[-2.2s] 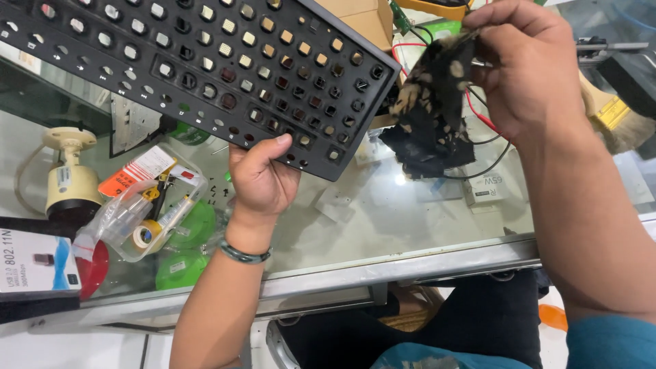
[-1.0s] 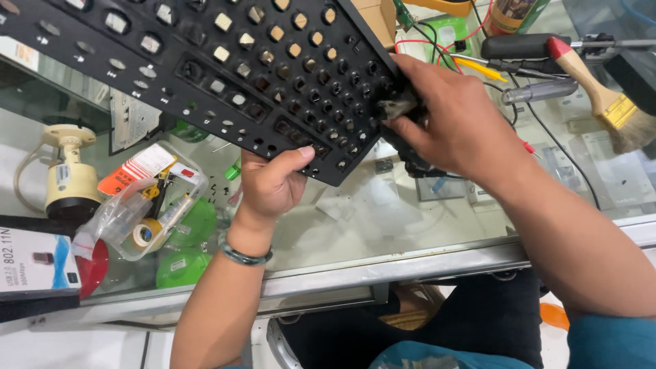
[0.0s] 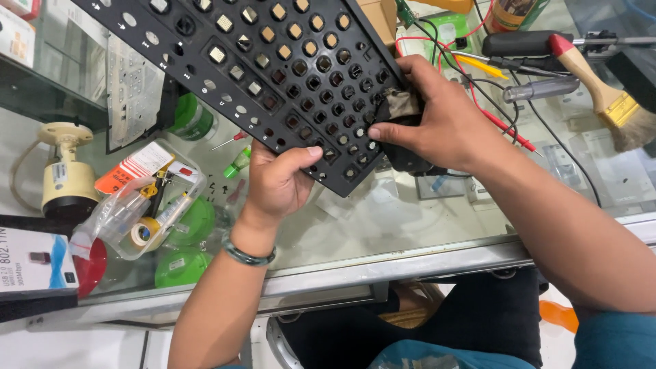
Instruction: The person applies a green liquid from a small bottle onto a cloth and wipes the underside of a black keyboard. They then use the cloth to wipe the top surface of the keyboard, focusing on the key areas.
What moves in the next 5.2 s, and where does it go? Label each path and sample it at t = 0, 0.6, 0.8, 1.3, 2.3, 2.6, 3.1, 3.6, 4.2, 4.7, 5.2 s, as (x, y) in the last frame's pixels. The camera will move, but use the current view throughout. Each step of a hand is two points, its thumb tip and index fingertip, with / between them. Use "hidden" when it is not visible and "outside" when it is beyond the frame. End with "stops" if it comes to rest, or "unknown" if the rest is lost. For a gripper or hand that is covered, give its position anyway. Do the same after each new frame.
black keyboard frame without keycaps: (272, 67) (268, 69) (273, 70) (287, 72) (298, 74) (300, 74) (302, 75) (300, 77) (297, 81) (290, 78) (283, 78)
dark camouflage cloth: (402, 121) (434, 108) (411, 126) (401, 152) (402, 157) (400, 161) (399, 160) (410, 151) (442, 136) (436, 111) (406, 122)
left hand: (317, 148)/(302, 102) (307, 141)/(287, 97) (307, 139)/(296, 98) (330, 156)/(321, 127) (329, 157)/(318, 116) (329, 156)/(317, 116) (327, 156)/(318, 114) (318, 154)/(307, 110) (301, 152)/(295, 108) (298, 151)/(287, 105) (298, 149)/(288, 104)
right hand: (372, 136)/(386, 77) (428, 74)/(429, 78) (414, 119)/(390, 109) (384, 141)/(419, 45) (383, 147)/(371, 92) (377, 152)/(378, 89) (378, 149)/(375, 91) (400, 124)/(375, 103) (438, 101)/(401, 83) (429, 75)/(433, 67) (396, 132)/(408, 97)

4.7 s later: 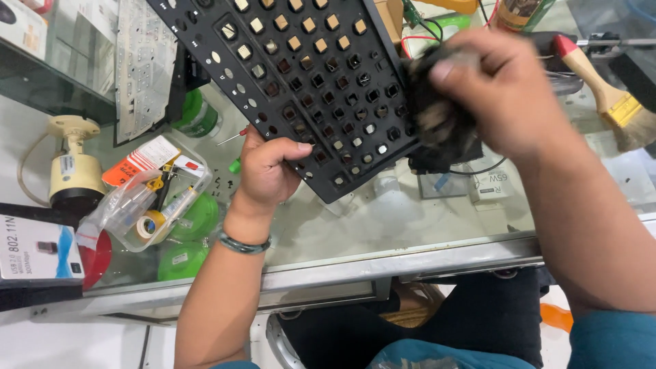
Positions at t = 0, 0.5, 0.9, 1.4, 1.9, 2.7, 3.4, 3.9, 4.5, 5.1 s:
black keyboard frame without keycaps: (297, 74) (290, 73) (302, 76) (303, 80) (293, 80) (304, 86) (305, 88) (305, 82) (337, 67) (327, 64)
dark camouflage cloth: (441, 108) (411, 118) (410, 156) (395, 152) (393, 152) (392, 164) (395, 164) (387, 163) (396, 146) (443, 76)
left hand: (304, 145)/(294, 100) (304, 144)/(295, 100) (312, 149)/(304, 113) (301, 144)/(296, 112) (285, 140)/(273, 110) (293, 149)/(279, 119) (299, 149)/(290, 118) (287, 140)/(277, 103) (276, 105)/(289, 65) (263, 104)/(269, 73)
right hand: (435, 71)/(438, 64) (401, 128)/(413, 93) (400, 141)/(394, 116) (395, 146)/(412, 124) (385, 148)/(388, 110) (383, 154)/(392, 126) (385, 153)/(385, 114) (373, 142)/(370, 95) (394, 119)/(391, 71) (482, 36)/(475, 47)

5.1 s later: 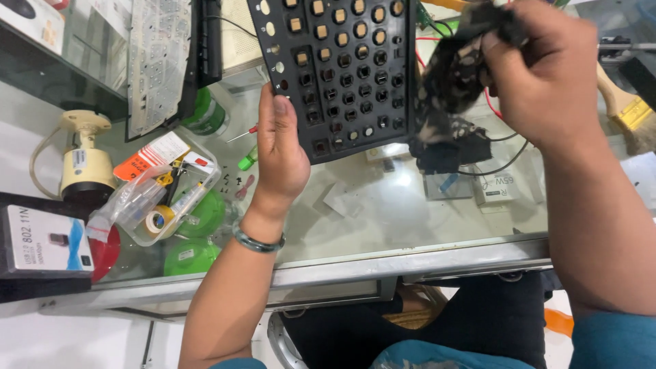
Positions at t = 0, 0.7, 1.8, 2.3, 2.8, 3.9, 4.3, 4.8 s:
black keyboard frame without keycaps: (340, 64) (327, 61) (351, 70) (351, 66) (352, 64) (358, 63) (356, 60) (361, 56)
dark camouflage cloth: (456, 77) (385, 138) (403, 146) (396, 133) (372, 138) (460, 91) (380, 126) (386, 120)
left hand: (277, 101)/(282, 71) (269, 101)/(275, 67) (284, 124)/(285, 87) (292, 131)/(295, 81) (309, 129)/(309, 80) (312, 122)/(316, 88) (315, 124)/(324, 94) (323, 124)/(330, 93)
right hand: (496, 38)/(488, 49) (405, 153)/(370, 123) (409, 121)/(416, 118) (412, 135)/(423, 97) (379, 157)/(377, 125) (480, 61)/(492, 54) (384, 127)/(369, 118) (388, 124)/(375, 116)

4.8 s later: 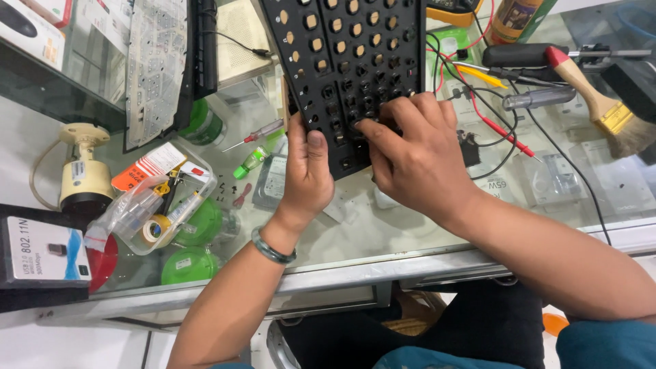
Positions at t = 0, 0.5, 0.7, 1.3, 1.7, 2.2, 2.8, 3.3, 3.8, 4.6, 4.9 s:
black keyboard frame without keycaps: (348, 67) (342, 58) (345, 60) (351, 61) (348, 56) (329, 51) (304, 41) (288, 31) (268, 39) (265, 69) (212, 56)
dark camouflage cloth: (374, 128) (381, 133) (379, 132) (376, 131) (386, 144) (383, 119) (367, 131) (370, 150) (386, 144) (379, 154) (391, 164)
left hand: (313, 133)/(320, 103) (308, 132)/(311, 99) (313, 134)/(317, 101) (310, 130)/(319, 99) (316, 130)/(327, 103) (321, 132)/(321, 102) (302, 123)/(302, 90) (311, 127)/(301, 95) (329, 137)/(309, 99) (296, 117)/(300, 93) (298, 114)/(297, 91)
right hand: (375, 131)/(363, 124) (368, 143)/(352, 130) (376, 136)/(358, 130) (371, 137)/(351, 133) (378, 137)/(367, 126) (343, 152)/(367, 121) (332, 179)/(339, 124) (371, 149)/(364, 159) (399, 136)/(389, 157) (380, 157)/(372, 176) (396, 137)/(379, 125)

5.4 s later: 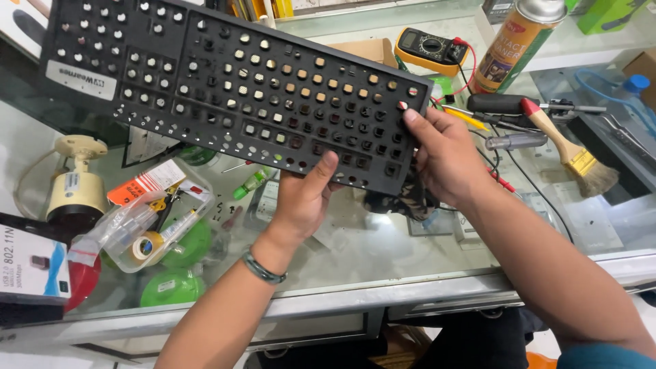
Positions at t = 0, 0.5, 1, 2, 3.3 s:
black keyboard frame without keycaps: (236, 90) (272, 109) (251, 100) (246, 115) (263, 118)
dark camouflage cloth: (405, 197) (398, 197) (470, 94) (424, 104) (427, 127)
left hand: (329, 160)/(324, 137) (291, 135)/(300, 120) (304, 148)/(309, 121) (318, 162)/(315, 135) (326, 166)/(325, 143)
right hand: (404, 111)/(390, 116) (447, 91)/(435, 88) (499, 90)/(542, 44) (420, 125)/(418, 112) (420, 120)/(407, 107)

